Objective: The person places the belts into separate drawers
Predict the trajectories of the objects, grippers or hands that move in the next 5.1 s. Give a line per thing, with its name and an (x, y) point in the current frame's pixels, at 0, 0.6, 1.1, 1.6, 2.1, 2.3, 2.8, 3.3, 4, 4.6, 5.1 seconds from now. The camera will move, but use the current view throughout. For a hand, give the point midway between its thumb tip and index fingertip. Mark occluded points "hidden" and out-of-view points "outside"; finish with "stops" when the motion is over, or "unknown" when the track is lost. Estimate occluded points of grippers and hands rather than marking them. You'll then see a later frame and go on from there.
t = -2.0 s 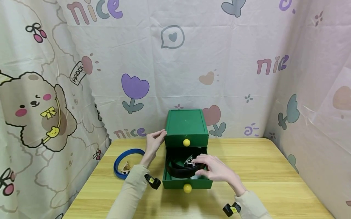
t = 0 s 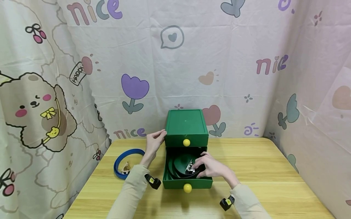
right hand: (191, 176) (192, 177) (192, 177) (192, 178) (191, 176) (191, 174) (191, 169) (193, 171) (190, 182) (185, 192) (184, 194)

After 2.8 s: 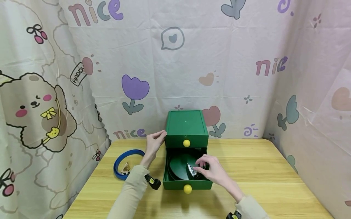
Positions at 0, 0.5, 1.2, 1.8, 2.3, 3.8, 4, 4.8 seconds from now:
right hand: (191, 170) (193, 171) (191, 182) (185, 192) stops

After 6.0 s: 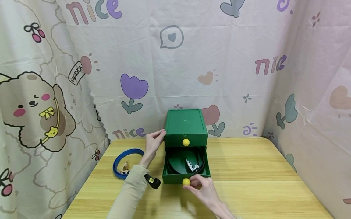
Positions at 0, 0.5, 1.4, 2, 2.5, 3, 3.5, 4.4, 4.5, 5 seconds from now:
green drawer with yellow knob: (186, 178) (186, 177) (186, 173) (186, 171) (187, 169) (187, 168) (187, 167) (187, 165) stops
right hand: (183, 188) (182, 186) (182, 182) (183, 180) (183, 177) (184, 176) (183, 175) (183, 172) stops

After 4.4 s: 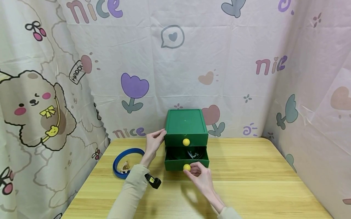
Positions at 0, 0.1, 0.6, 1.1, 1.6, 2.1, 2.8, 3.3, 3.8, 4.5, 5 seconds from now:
green drawer with yellow knob: (187, 164) (187, 164) (187, 163) (187, 162) (186, 161) (186, 160) (186, 159) (186, 158) (187, 157) stops
right hand: (183, 172) (183, 172) (183, 171) (183, 169) (182, 168) (182, 166) (182, 165) (182, 163) (182, 162) stops

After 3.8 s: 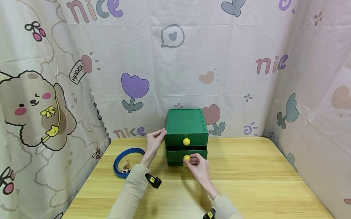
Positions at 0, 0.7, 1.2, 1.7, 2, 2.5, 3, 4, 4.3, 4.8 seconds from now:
right hand: (182, 161) (182, 160) (182, 159) (183, 158) (183, 158) (183, 156) (183, 156) (182, 156) (183, 157) (187, 154)

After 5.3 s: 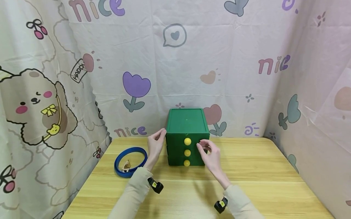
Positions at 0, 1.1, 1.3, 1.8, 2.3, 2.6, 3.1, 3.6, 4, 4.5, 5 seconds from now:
left hand: (160, 130) (179, 160) (181, 164) (183, 167) (184, 165) (185, 165) (185, 166) (185, 168) (185, 169) (185, 171) (185, 172)
right hand: (196, 145) (204, 129) stops

